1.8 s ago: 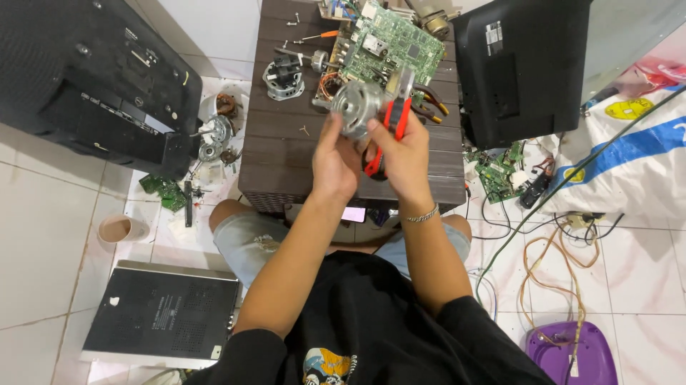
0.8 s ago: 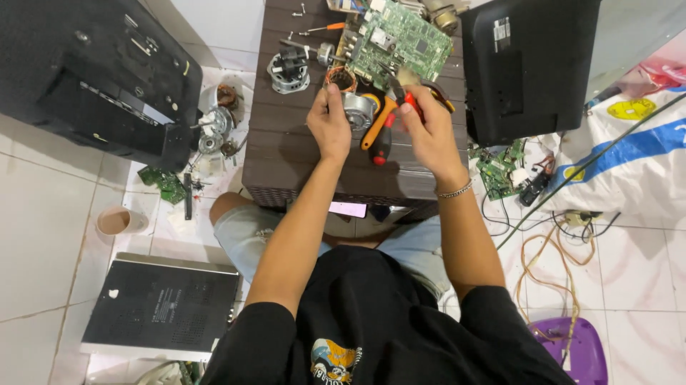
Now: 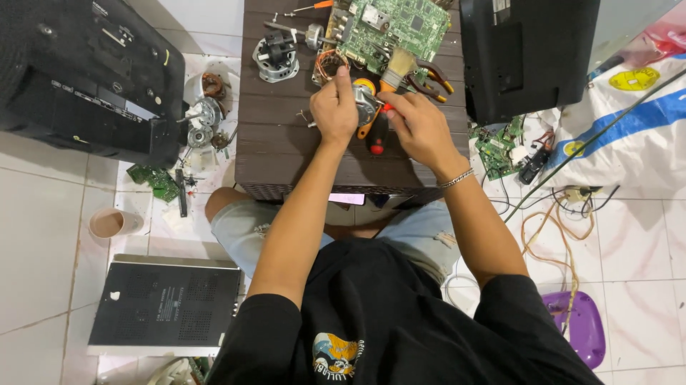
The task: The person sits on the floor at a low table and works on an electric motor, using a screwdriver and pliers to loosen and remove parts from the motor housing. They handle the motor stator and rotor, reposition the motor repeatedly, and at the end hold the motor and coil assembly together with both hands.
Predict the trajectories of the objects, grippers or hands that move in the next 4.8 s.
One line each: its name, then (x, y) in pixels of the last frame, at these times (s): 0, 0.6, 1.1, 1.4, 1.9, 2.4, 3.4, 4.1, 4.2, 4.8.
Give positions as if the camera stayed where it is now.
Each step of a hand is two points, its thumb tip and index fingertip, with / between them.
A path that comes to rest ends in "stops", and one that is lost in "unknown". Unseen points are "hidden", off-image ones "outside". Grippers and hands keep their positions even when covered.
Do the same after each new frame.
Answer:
red utility knife: (390, 108) (390, 108) (392, 112) (390, 113) (395, 111) (394, 113) (392, 111) (413, 110) (412, 117) (413, 110)
right hand: (391, 114)/(383, 97) (396, 122)/(386, 103) (397, 120)/(385, 103) (396, 118)/(385, 104) (395, 116)/(386, 100) (396, 118)/(387, 103) (394, 116)/(385, 101) (388, 104)/(387, 97) (386, 108)/(385, 101) (382, 103)/(382, 94)

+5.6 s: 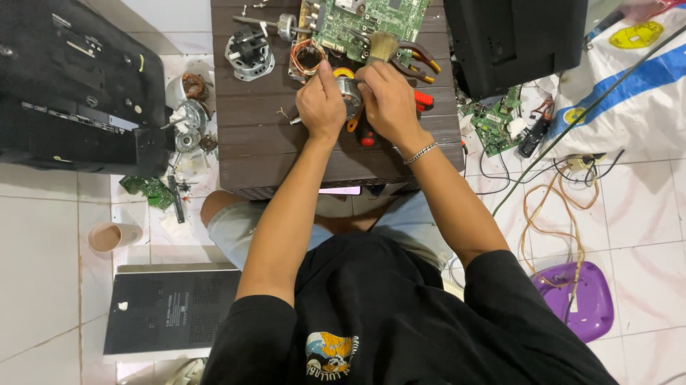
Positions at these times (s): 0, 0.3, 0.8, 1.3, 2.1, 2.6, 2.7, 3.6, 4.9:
silver motor end cover with side pin: (348, 94) (347, 94) (347, 96) (343, 100) (353, 107) (357, 107) (358, 105) (355, 105) (353, 107)
red utility knife: (412, 98) (410, 99) (404, 128) (400, 141) (411, 149) stops
left hand: (324, 67)/(333, 76) (324, 68)/(333, 77) (324, 70)/(335, 83) (323, 71)/(334, 88) (336, 74)/(343, 98) (341, 77)/(343, 102) stops
right hand: (362, 87)/(357, 80) (362, 88)/(358, 81) (389, 95)/(390, 90) (391, 96)/(389, 95) (420, 86)/(414, 97) (421, 85)/(417, 95) (420, 84)/(417, 94) (419, 84)/(414, 94) (441, 86)/(432, 94)

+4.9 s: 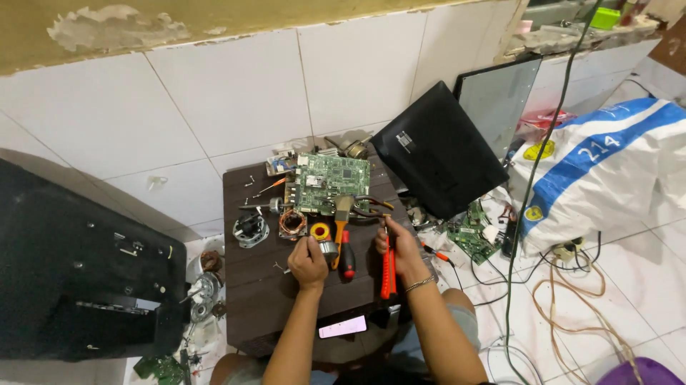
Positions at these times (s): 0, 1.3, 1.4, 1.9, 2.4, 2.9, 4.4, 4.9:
silver motor end cover with side pin: (327, 250) (318, 210) (320, 208) (314, 206) (321, 208) (321, 208) (316, 222) (313, 223)
red utility knife: (388, 267) (390, 224) (384, 222) (367, 239) (371, 220) (366, 219) (364, 228) (373, 231)
left hand: (311, 235)/(318, 245) (316, 191)/(313, 203) (321, 195)/(311, 199) (296, 203)/(302, 207) (316, 201)/(308, 203) (324, 203)/(311, 206) (314, 206)/(317, 214) (309, 207)/(307, 214)
right hand: (390, 217)/(385, 223) (393, 198)/(398, 191) (388, 198)/(388, 191) (363, 212)/(355, 211) (358, 214)/(360, 209) (350, 215)/(350, 213) (332, 217)/(327, 215) (328, 222)/(322, 218)

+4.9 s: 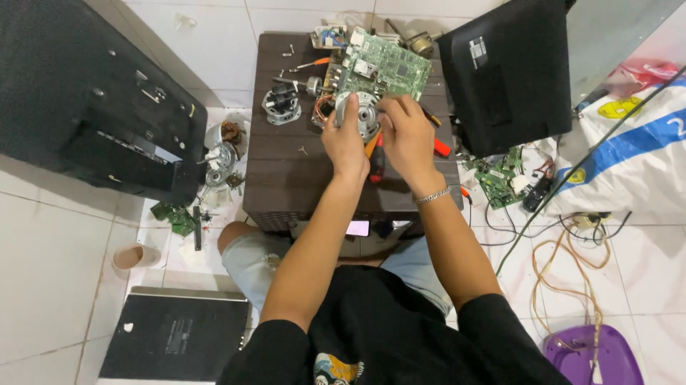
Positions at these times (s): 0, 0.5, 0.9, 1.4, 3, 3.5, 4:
silver motor end cover with side pin: (359, 114) (346, 131) (347, 130) (352, 131) (346, 130) (350, 131) (345, 134)
red utility knife: (427, 140) (407, 150) (406, 149) (408, 151) (404, 159) stops
left hand: (363, 93)/(354, 103) (351, 112)/(343, 118) (347, 115)/(340, 122) (349, 115)/(342, 122) (329, 130)/(326, 136) stops
right hand: (381, 115)/(376, 107) (368, 131)/(366, 125) (364, 133)/(363, 128) (366, 135)/(363, 130) outside/(669, 282) outside outside

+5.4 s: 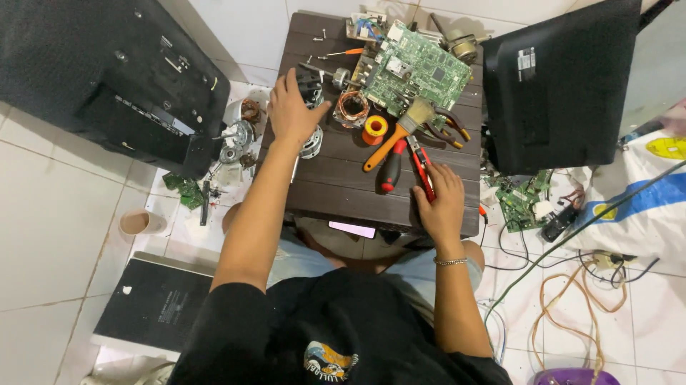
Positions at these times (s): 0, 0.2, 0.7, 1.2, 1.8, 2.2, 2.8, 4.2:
silver motor end cover with side pin: (310, 141) (310, 141) (310, 141) (310, 141) (310, 141) (286, 124) (211, 91) (295, 114)
motor end cover with black gearbox: (308, 86) (304, 75) (342, 81) (303, 96) (337, 166) (327, 158) stops
motor rotor with steel shaft: (340, 78) (340, 78) (340, 78) (340, 78) (340, 78) (340, 78) (337, 69) (353, 118)
left hand: (326, 105)/(292, 71) (311, 80)/(288, 61) (300, 59)/(332, 68) (283, 79)/(280, 73) (329, 182)/(322, 123) (308, 134)/(290, 101) (240, 111)/(228, 90) (295, 83)/(309, 64)
right hand: (413, 190)/(424, 166) (420, 188)/(426, 165) (414, 190)/(420, 167) (415, 186)/(425, 168) (327, 179)/(330, 144) (326, 169)/(326, 140) (336, 74)/(338, 61) (346, 139)/(357, 98)

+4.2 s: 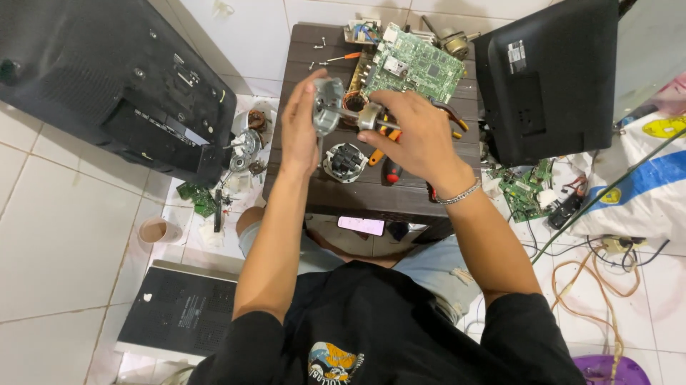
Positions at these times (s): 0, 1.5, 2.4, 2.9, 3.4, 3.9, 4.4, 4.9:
silver motor end cover with side pin: (327, 106) (310, 117) (334, 122) (340, 125) (343, 127) (346, 128) stops
motor end cover with black gearbox: (344, 161) (393, 123) (400, 124) (388, 134) (392, 136) (388, 137) (382, 139) (382, 141)
motor rotor with steel shaft: (369, 115) (349, 117) (304, 124) stops
left hand: (313, 88)/(325, 71) (290, 104)/(309, 84) (365, 122)/(349, 86) (356, 127)/(357, 92) (363, 127)/(362, 95) (358, 123)/(359, 97) (352, 121)/(355, 98) (355, 118)/(356, 99)
right hand: (363, 136)/(372, 97) (384, 153)/(422, 114) (398, 150)/(410, 108) (373, 161)/(389, 115) (375, 162)/(394, 106) (372, 159)/(387, 106) (370, 156)/(382, 110) (375, 153)/(382, 114)

